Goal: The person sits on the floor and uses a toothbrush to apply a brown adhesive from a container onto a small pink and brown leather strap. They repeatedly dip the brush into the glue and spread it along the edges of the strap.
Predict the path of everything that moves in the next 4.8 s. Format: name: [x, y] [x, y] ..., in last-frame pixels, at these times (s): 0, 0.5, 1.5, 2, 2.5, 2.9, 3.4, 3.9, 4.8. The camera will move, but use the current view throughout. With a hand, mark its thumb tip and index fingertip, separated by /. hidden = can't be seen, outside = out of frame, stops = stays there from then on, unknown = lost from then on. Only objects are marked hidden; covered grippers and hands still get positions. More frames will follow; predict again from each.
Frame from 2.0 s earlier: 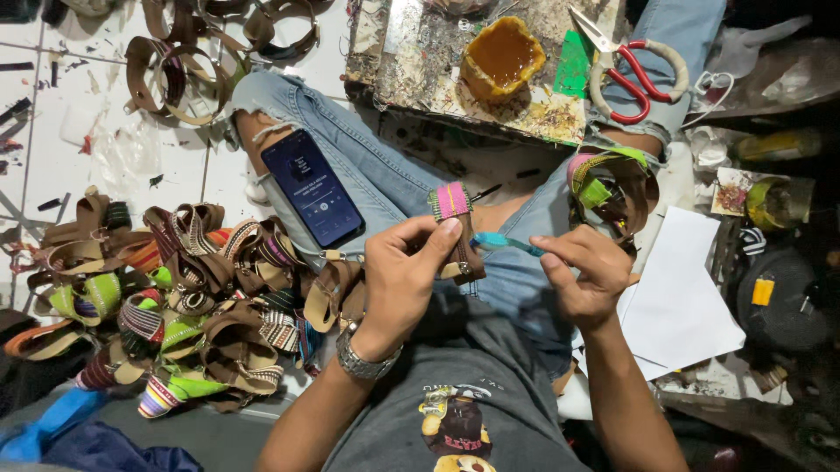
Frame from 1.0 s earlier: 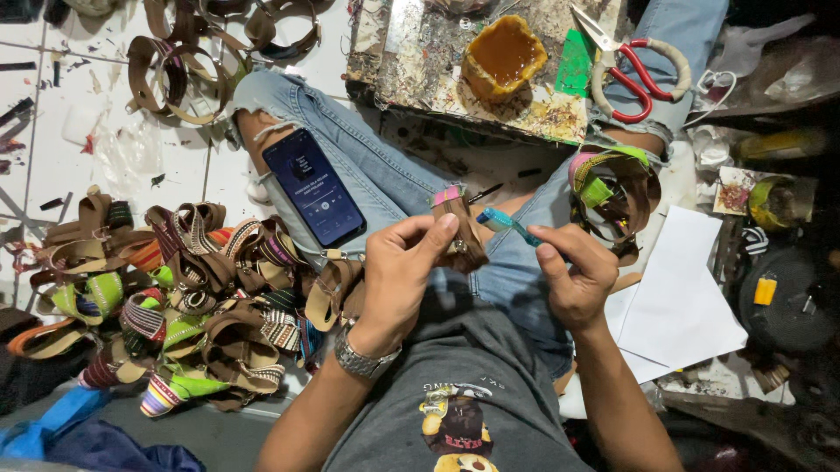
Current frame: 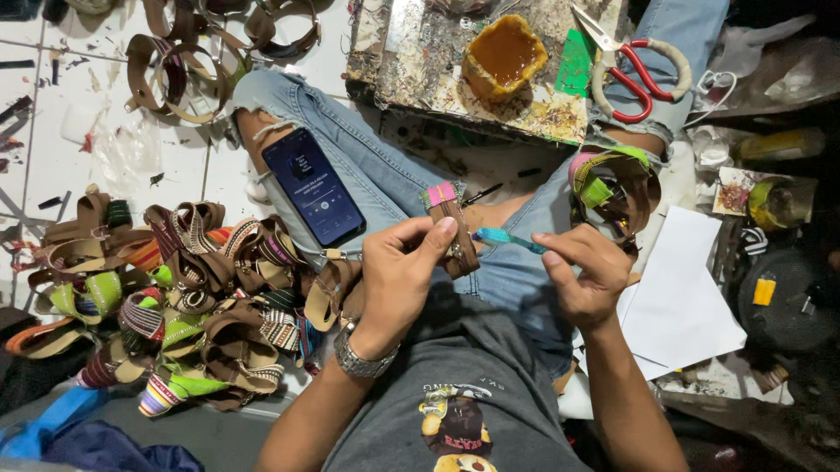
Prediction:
blue toothbrush: [521, 243] [524, 228] [513, 236] [521, 230] [546, 228] [513, 224] [558, 119] [535, 64] [559, 129]
pink and brown leather strap loop: [455, 229] [452, 222] [452, 226] [453, 227] [452, 223] [458, 213] [450, 217] [446, 211] [447, 219]
left hand: [453, 219]/[454, 244] [436, 203]/[447, 218] [440, 220]/[444, 239] [448, 222]/[449, 244] [441, 216]/[447, 234] [475, 229]/[469, 217] [459, 220]/[454, 225] [451, 220]/[439, 239] [438, 213]/[444, 229]
right hand: [542, 248]/[533, 236] [547, 238]/[535, 228] [536, 244]/[527, 231] [542, 239]/[535, 225] [570, 241]/[553, 229] [478, 251]/[480, 240] [578, 150]/[575, 126] [555, 79]/[549, 78] [580, 165]/[578, 144]

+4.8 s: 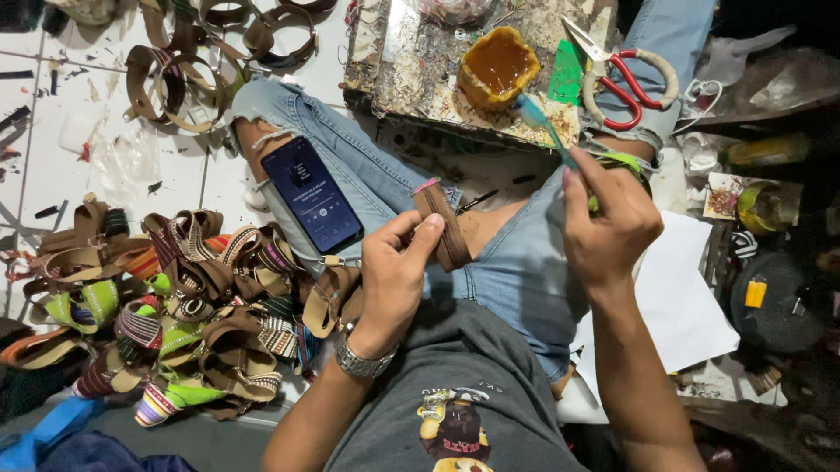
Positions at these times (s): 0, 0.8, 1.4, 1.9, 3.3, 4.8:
blue toothbrush: [553, 136] [513, 228] [511, 228] [508, 233] [513, 239] [554, 111]
left hand: [436, 218]/[442, 234] [445, 221]/[453, 236] [448, 215]/[460, 215] [449, 216]/[457, 213] [447, 216]/[454, 217] [446, 217]/[449, 218]
right hand: [573, 171]/[571, 150] [534, 243]/[529, 228] [531, 243]/[523, 227] [531, 248]/[527, 233] [538, 251]/[529, 238] [573, 136]/[571, 118]

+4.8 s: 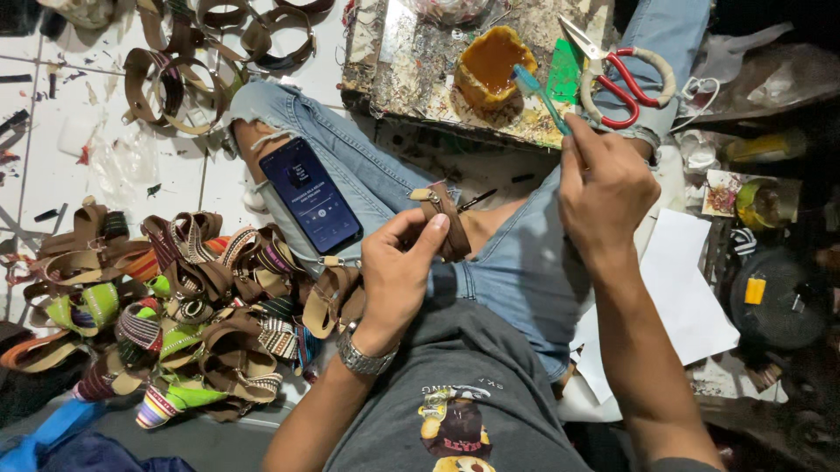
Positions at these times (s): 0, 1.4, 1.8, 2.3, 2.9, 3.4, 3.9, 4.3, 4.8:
blue toothbrush: [551, 110] [529, 188] [503, 227] [512, 227] [512, 231] [513, 240] [518, 237] [517, 243] [514, 249]
right hand: [570, 135]/[568, 117] [553, 213]/[542, 194] [525, 243]/[514, 225] [534, 241]/[526, 226] [536, 242]/[528, 228] [537, 250]/[530, 236] [539, 249]/[533, 233] [540, 253]/[531, 239] [537, 257]/[526, 245]

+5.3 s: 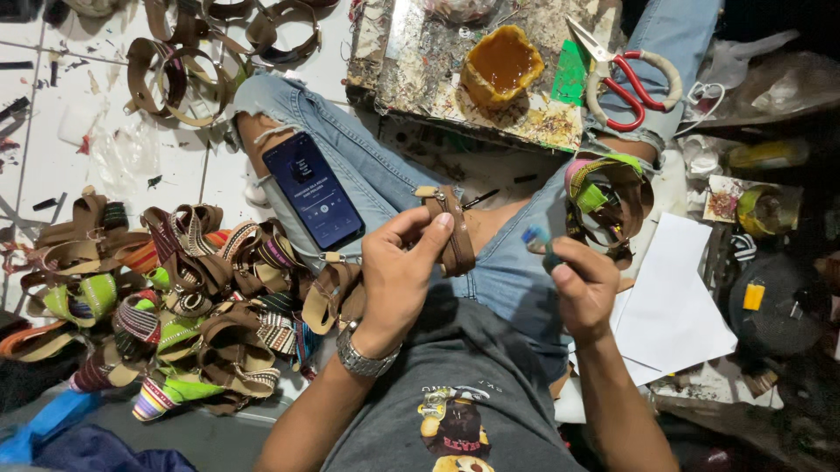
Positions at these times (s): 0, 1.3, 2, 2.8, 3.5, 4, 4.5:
blue toothbrush: [546, 250] [529, 74] [544, 136] [518, 224] [518, 234] stops
right hand: [554, 265]/[540, 247] [551, 88]/[547, 86] [567, 165]/[559, 147] [537, 238]/[530, 224] [544, 245]/[536, 233] [548, 255]/[538, 240] [543, 249]/[536, 233]

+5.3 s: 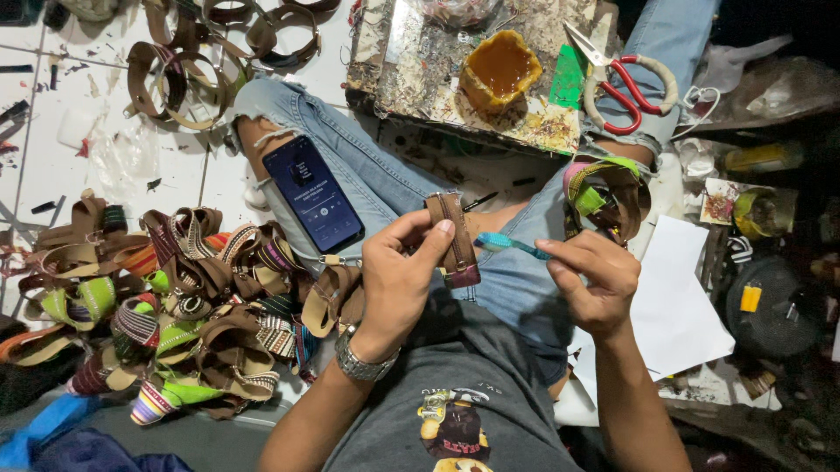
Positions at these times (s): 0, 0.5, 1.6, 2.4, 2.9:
blue toothbrush: [522, 246] [526, 253] [533, 80] [540, 123] [510, 236]
left hand: [453, 222]/[456, 215] [447, 220]/[449, 213] [442, 216]/[445, 229] [443, 215]/[445, 220] [448, 221]/[449, 230]
right hand: [546, 258]/[537, 244] [549, 264]/[539, 251] [555, 106]/[544, 83] [561, 152]/[551, 135] [525, 253]/[515, 235]

